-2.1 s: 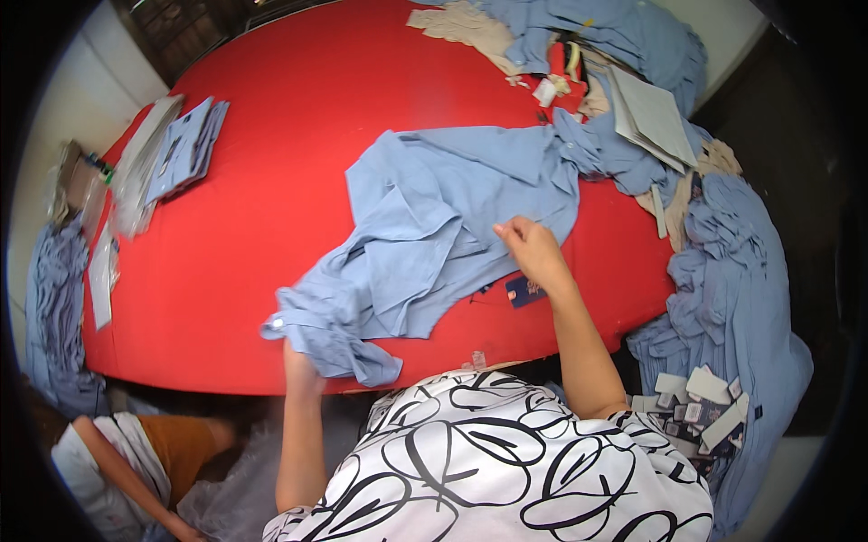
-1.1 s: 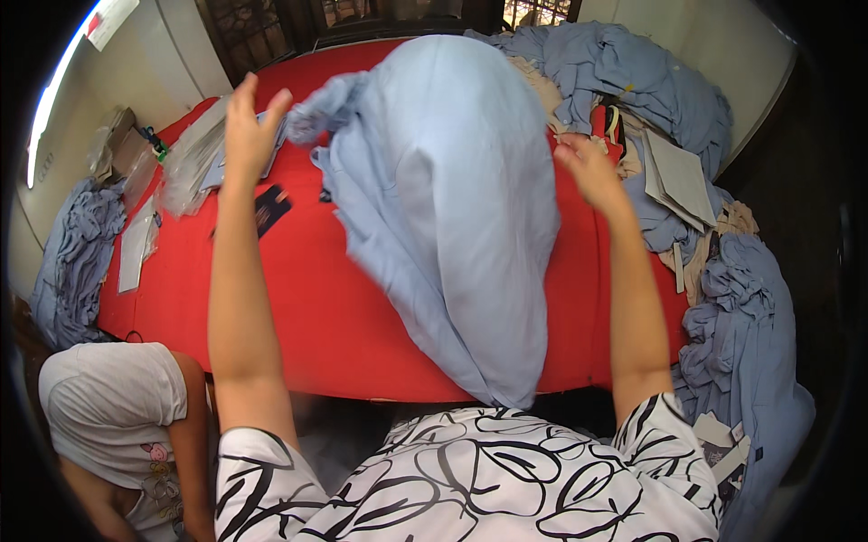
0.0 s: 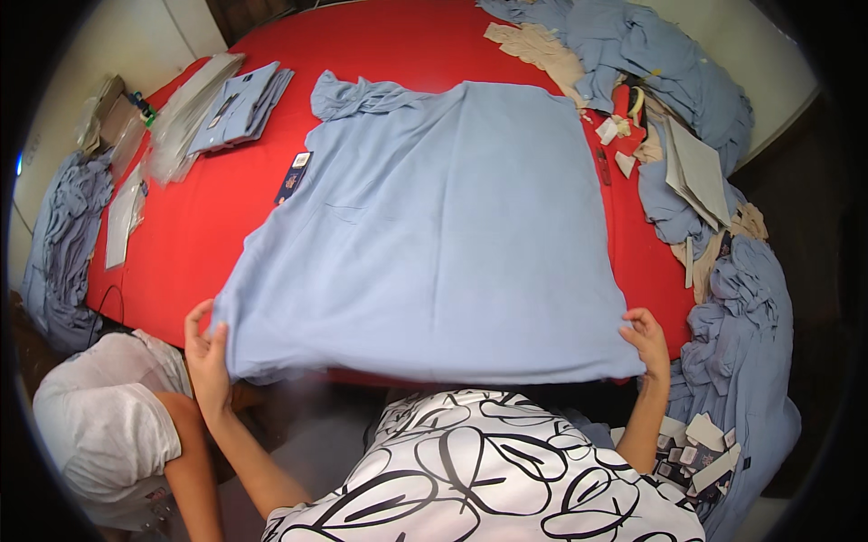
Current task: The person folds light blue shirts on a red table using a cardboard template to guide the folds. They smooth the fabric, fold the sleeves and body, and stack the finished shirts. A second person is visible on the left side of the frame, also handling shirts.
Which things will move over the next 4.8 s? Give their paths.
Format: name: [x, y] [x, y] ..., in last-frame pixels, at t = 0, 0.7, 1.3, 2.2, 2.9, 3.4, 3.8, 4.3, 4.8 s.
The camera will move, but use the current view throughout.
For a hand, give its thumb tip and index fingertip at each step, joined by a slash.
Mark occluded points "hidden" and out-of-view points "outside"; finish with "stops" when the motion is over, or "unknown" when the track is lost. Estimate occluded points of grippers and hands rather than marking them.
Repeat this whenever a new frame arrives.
light blue shirt with hang tag: [441, 237] [424, 255] [417, 228] [412, 241] stops
cardboard folding template: [700, 172] [700, 172] [700, 172] [711, 171] [550, 28] [288, 238] [294, 236] stops
left hand: [226, 326]/[219, 308] [280, 263]/[266, 244] [293, 147]/[284, 154] [266, 186]/[261, 172] [243, 257]/[233, 239] [245, 289]/[237, 275] [246, 297]/[240, 283] [314, 252]/[292, 231] [328, 249]/[293, 224]
right hand: [619, 331]/[624, 316] [564, 281]/[575, 254] [499, 132]/[504, 115] [674, 169]/[695, 175] [628, 49]/[621, 43] [337, 184]/[336, 177] [339, 179]/[337, 172] [337, 181]/[336, 171] [340, 177]/[338, 161]

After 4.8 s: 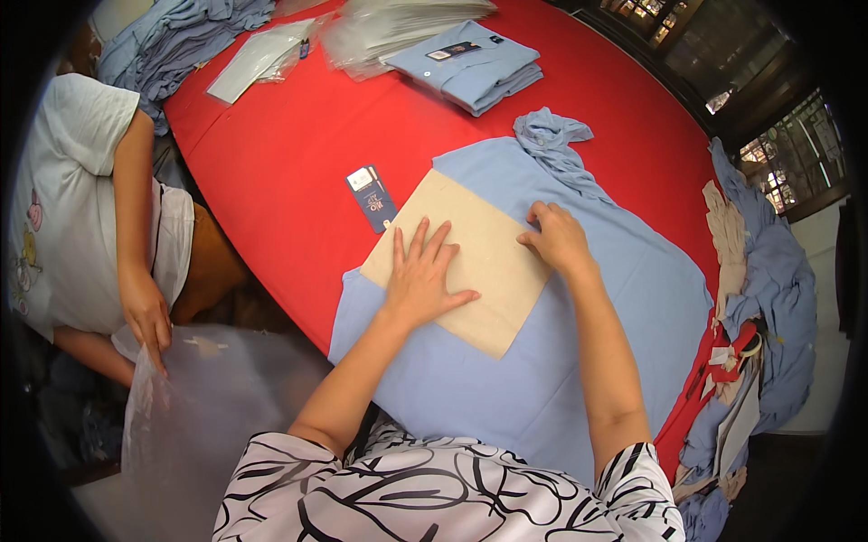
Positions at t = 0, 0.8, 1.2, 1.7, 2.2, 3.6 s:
light blue shirt with hang tag: [542, 339] [552, 334] [525, 350] [528, 353] [532, 373] [508, 377]
cardboard folding template: [458, 262] [468, 261] [396, 238] [398, 238] [399, 227] [399, 227]
left hand: [473, 294]/[457, 241] [471, 297]/[461, 239] [419, 255]/[429, 222] [423, 264]/[430, 264] [416, 257]/[418, 251] [418, 293]/[419, 279]
right hand: [529, 231]/[538, 215] [557, 189]/[553, 173] [462, 247]/[468, 221] [646, 334]/[645, 317] [653, 450]/[664, 435] [514, 517]/[505, 517]

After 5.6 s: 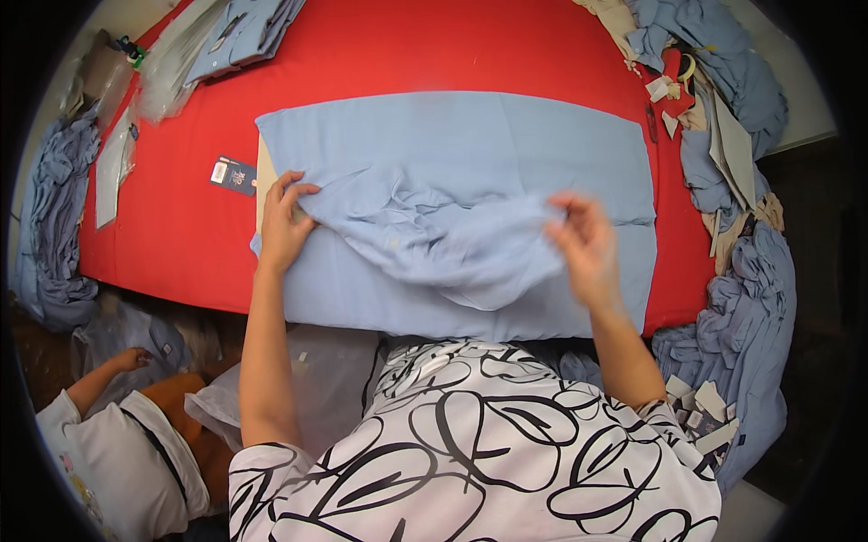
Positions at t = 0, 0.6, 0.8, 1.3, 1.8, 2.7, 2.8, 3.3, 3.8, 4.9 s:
light blue shirt with hang tag: [454, 217] [462, 216] [475, 216] [473, 219] [445, 223] [436, 155] [439, 160] [451, 160] [452, 160] [403, 141]
left hand: [321, 212]/[311, 191] [326, 216]/[307, 186] [323, 216]/[306, 189] [321, 216]/[304, 190] [314, 210]/[308, 186] [297, 183]/[292, 171] [293, 182]/[291, 174] [277, 163]/[275, 142] [277, 143]/[270, 130] [287, 133]/[286, 122]
right hand: [543, 231]/[543, 211] [531, 198]/[532, 172] [589, 229]/[608, 204] [578, 256]/[584, 246] [626, 261]/[629, 266] [550, 268]/[565, 254] [560, 309]/[571, 296] [652, 151]/[656, 156] [607, 173]/[621, 160] [511, 118]/[484, 99]

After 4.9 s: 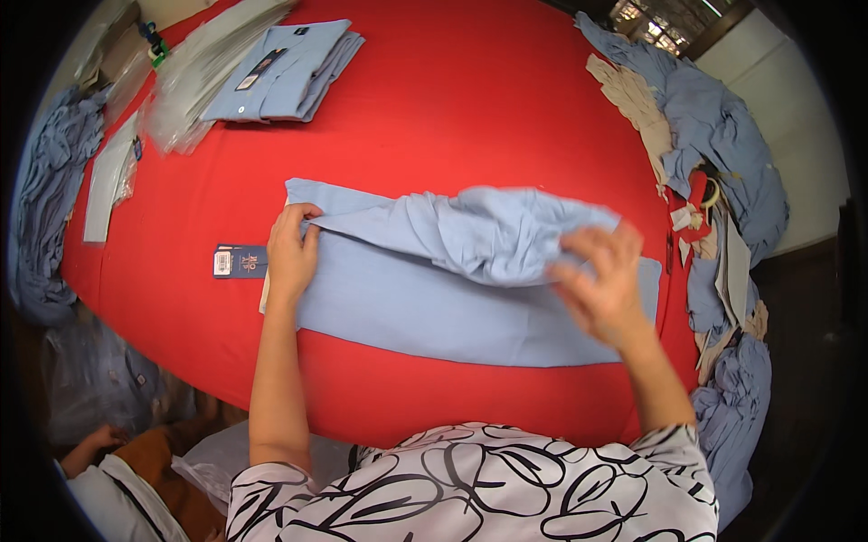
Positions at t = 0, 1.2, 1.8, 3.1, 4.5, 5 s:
light blue shirt with hang tag: [454, 285] [477, 289] [493, 287] [450, 280] [435, 280] [438, 280]
left hand: [315, 225]/[315, 212] [312, 233]/[326, 222] [504, 326]/[515, 290] [579, 285]/[585, 275] [510, 284]/[512, 245] [504, 322]/[488, 258]
right hand: [569, 284]/[553, 267] [537, 336]/[549, 298] [646, 320]/[656, 312] [574, 311]/[580, 304] [569, 263]/[560, 243] [585, 303]/[584, 265]

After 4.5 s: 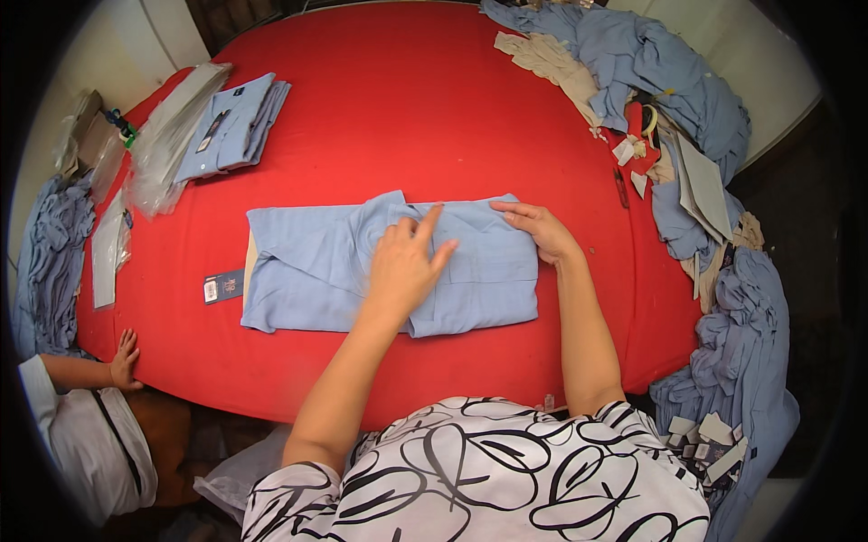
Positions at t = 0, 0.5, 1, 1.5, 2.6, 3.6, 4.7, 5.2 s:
light blue shirt with hang tag: [380, 267] [381, 266] [345, 267] [313, 259] [434, 252] [442, 264] stops
cardboard folding template: [251, 260] [251, 260] [251, 260] hidden hidden hidden [465, 341] [454, 353]
left hand: [443, 252]/[434, 216] [449, 288]/[419, 234] [473, 263]/[445, 226] [255, 260]/[244, 250] [432, 357]/[411, 329] [378, 200]/[361, 205] [405, 338]/[399, 343] [407, 342]/[385, 340]
right hand: [505, 221]/[493, 207] [527, 252]/[522, 220] [471, 256]/[453, 190] [418, 276]/[409, 246] [388, 298]/[380, 256] [481, 203]/[481, 202] [520, 302]/[525, 305] [515, 313]/[532, 303]

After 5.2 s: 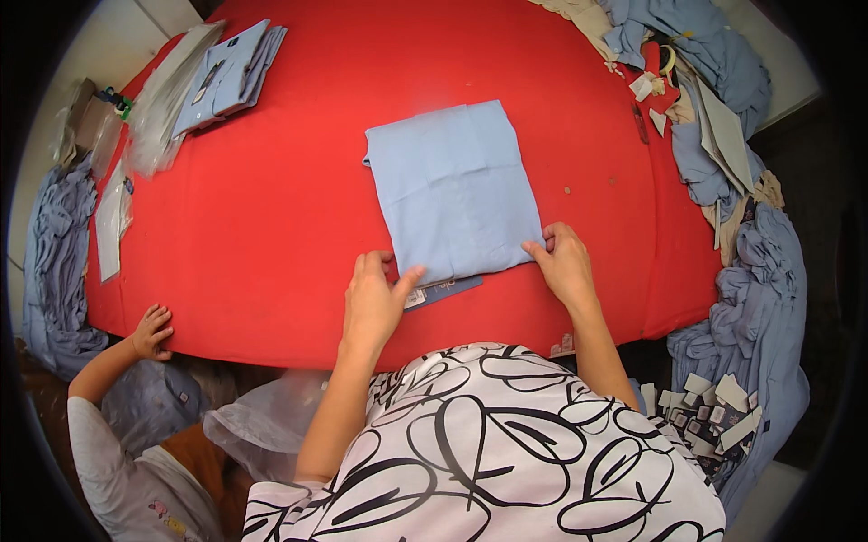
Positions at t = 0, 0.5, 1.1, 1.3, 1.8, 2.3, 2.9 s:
light blue shirt with hang tag: [452, 192] [463, 215] [453, 217] [452, 220] [454, 220] [454, 221] [449, 215]
cardboard folding template: [464, 278] [445, 292] [446, 130] stops
left hand: [415, 273]/[391, 271] [369, 258]/[370, 234] [387, 137]/[385, 128] [387, 143]/[386, 135] [389, 136]/[389, 132] [384, 140]/[378, 132] [398, 263]/[388, 260]
right hand: [530, 244]/[549, 234] [568, 246]/[560, 211] [502, 128]/[500, 122] [500, 130]/[500, 128] [517, 114]/[511, 117] [504, 137]/[506, 124] [457, 215]/[460, 194]

